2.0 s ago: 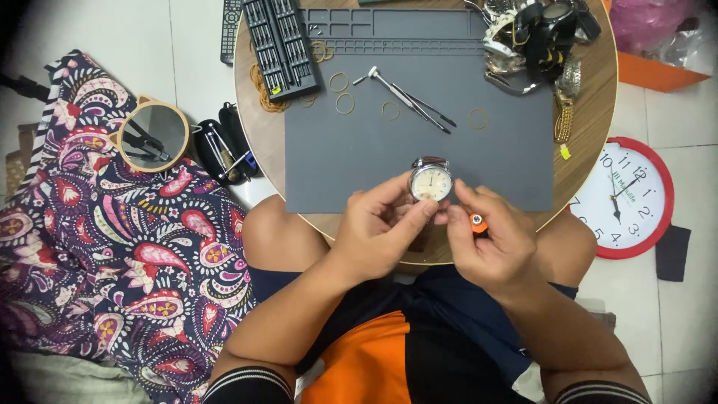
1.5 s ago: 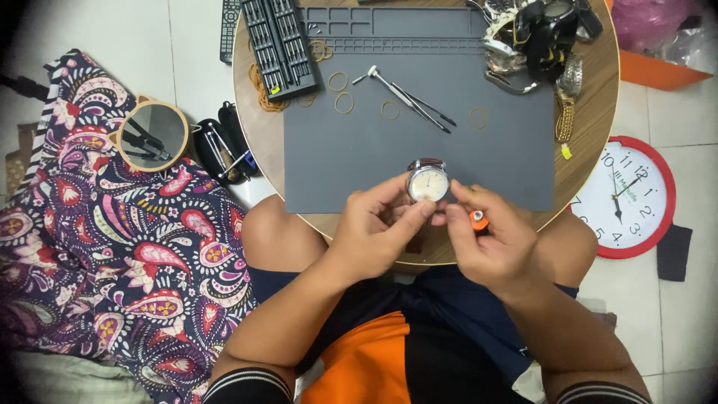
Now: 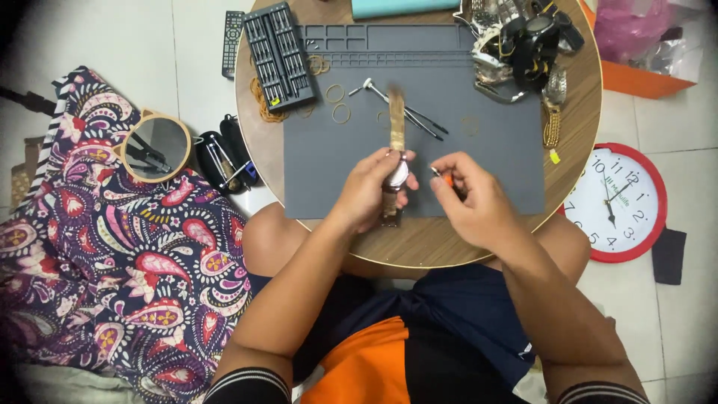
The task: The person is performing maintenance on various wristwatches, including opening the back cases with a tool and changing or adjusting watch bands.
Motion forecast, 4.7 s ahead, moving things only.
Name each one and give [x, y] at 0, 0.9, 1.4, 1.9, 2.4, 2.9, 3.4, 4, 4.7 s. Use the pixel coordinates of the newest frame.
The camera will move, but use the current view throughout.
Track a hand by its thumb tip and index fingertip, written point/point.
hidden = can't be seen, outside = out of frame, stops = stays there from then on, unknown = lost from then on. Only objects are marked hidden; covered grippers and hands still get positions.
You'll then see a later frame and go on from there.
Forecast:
silver wristwatch with brown leather strap: [396, 175] [400, 181] stops
orange and black screwdriver: [449, 182] [445, 206] [452, 206] [448, 199] [441, 199] [437, 190] [437, 188] hidden hidden
left hand: [397, 153]/[411, 158] [398, 155]/[412, 173] [398, 159]/[415, 173] [398, 161]/[413, 174] [396, 163]/[410, 179] [396, 162]/[406, 183] stops
right hand: [440, 181]/[435, 172] [425, 193]/[411, 183] [428, 194]/[410, 181] [426, 193]/[408, 180] [425, 195]/[412, 194] [421, 192]/[414, 199] [420, 194]/[415, 203] stops

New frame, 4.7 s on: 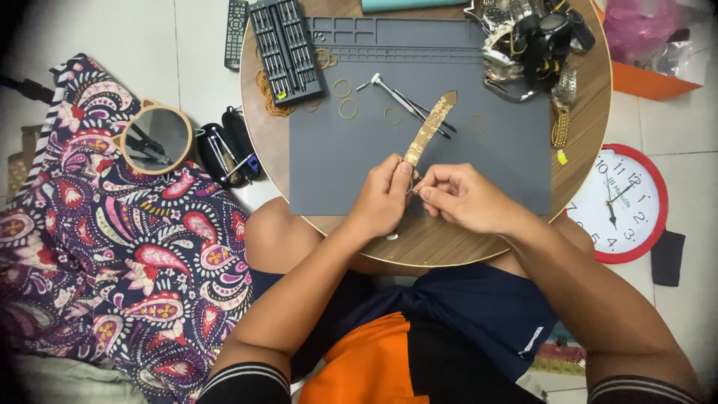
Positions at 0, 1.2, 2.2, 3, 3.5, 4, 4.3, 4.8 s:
silver wristwatch with brown leather strap: [411, 183] [410, 182] [402, 181] [412, 203] [419, 196] [421, 189] [422, 189] [417, 180]
orange and black screwdriver: hidden hidden [450, 204] [470, 255] [459, 243] [456, 231] [455, 232] [444, 210]
left hand: [406, 162]/[411, 182] [405, 159]/[409, 182] [404, 163]/[424, 156] [392, 204]/[432, 182] [397, 192]/[440, 180] [401, 185]/[439, 174] [403, 185]/[438, 174] [410, 175]/[427, 168]
right hand: [422, 193]/[421, 199] [420, 191]/[417, 196] [445, 205]/[433, 193] [472, 259]/[466, 235] [466, 244]/[456, 224] [470, 226]/[451, 216] [469, 225]/[452, 215] [456, 212]/[437, 201]

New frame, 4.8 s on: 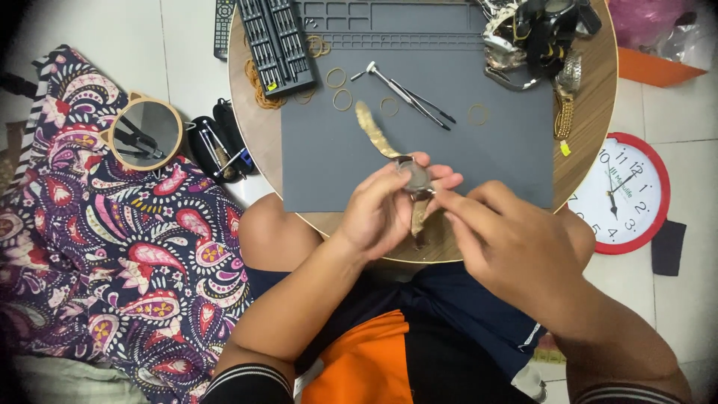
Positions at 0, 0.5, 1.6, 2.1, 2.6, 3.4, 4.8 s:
silver wristwatch with brown leather strap: [416, 177] [400, 173] [400, 175] [401, 176] [399, 176] stops
orange and black screwdriver: [444, 209] [428, 201] hidden hidden hidden hidden hidden
left hand: [409, 172]/[426, 164] [387, 147]/[413, 158] [387, 142]/[404, 160] stops
right hand: [457, 211]/[437, 200] [432, 205]/[423, 199] [411, 199]/[419, 204] [413, 202]/[419, 207] [415, 205]/[408, 196] [408, 202]/[411, 206] [410, 204]/[408, 201]

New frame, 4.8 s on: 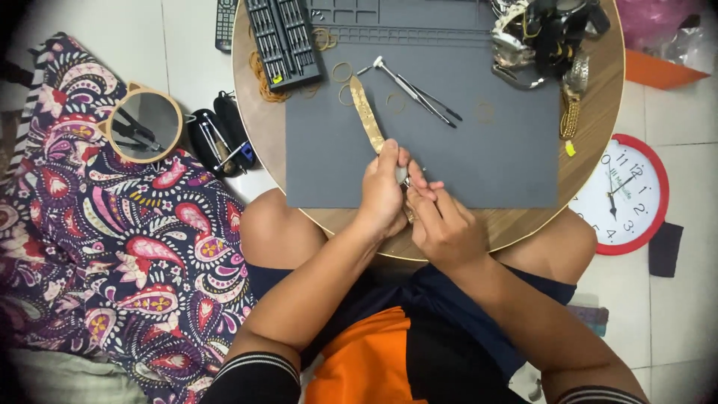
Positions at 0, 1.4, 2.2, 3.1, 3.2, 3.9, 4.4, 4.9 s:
silver wristwatch with brown leather strap: [402, 175] [394, 164] [427, 188] [431, 189] [431, 188] [439, 240] [455, 228] [459, 232]
orange and black screwdriver: hidden [443, 211] [484, 233] [477, 226] [478, 227] [496, 212] [536, 200] [552, 202]
left hand: [390, 140]/[407, 161] [375, 136]/[405, 154] [413, 153]/[444, 180] [416, 174]/[436, 162] [414, 174]/[438, 162] [399, 240]/[462, 250] [448, 235]/[471, 220] [450, 239]/[474, 202]
right hand: [417, 200]/[414, 198] [428, 212]/[429, 209] [469, 231]/[473, 209] [459, 221]/[456, 201] [458, 221]/[458, 200] [461, 222]/[494, 184] [499, 201]/[551, 153] [510, 198]/[562, 161]

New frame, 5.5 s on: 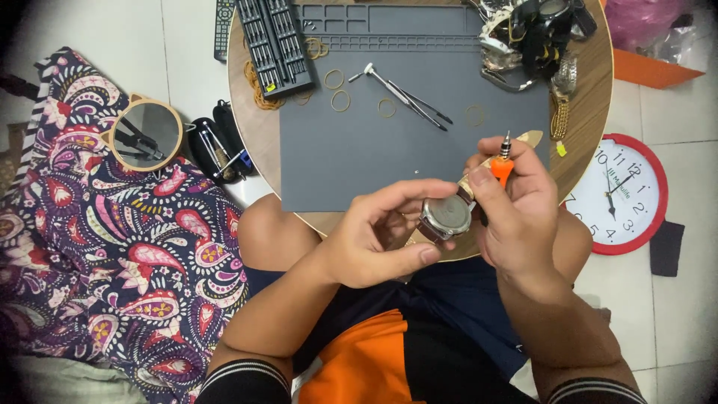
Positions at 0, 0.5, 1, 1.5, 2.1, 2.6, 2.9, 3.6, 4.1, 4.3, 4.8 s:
silver wristwatch with brown leather strap: [447, 215] [449, 220] [428, 188] stops
orange and black screwdriver: [500, 169] [485, 176] [468, 182] [458, 203] [450, 211] [446, 210] [444, 209] [443, 209] hidden hidden hidden
left hand: [435, 255]/[451, 191] [450, 256]/[455, 195] [436, 218]/[427, 178] [427, 202]/[430, 170] [428, 213]/[433, 172] [427, 208]/[427, 166] [426, 208]/[428, 168] [424, 209]/[429, 169] [425, 208]/[427, 172] [421, 206]/[426, 174] [421, 208]/[423, 169]
right hand: [477, 169]/[484, 147] [461, 177]/[467, 156] [460, 185]/[452, 167] [454, 208]/[440, 185] [447, 217]/[431, 198] [445, 215]/[430, 197] [444, 217]/[429, 196] [446, 216]/[431, 200] [443, 210]/[441, 209] [444, 211]/[437, 208] [444, 211]/[435, 208]

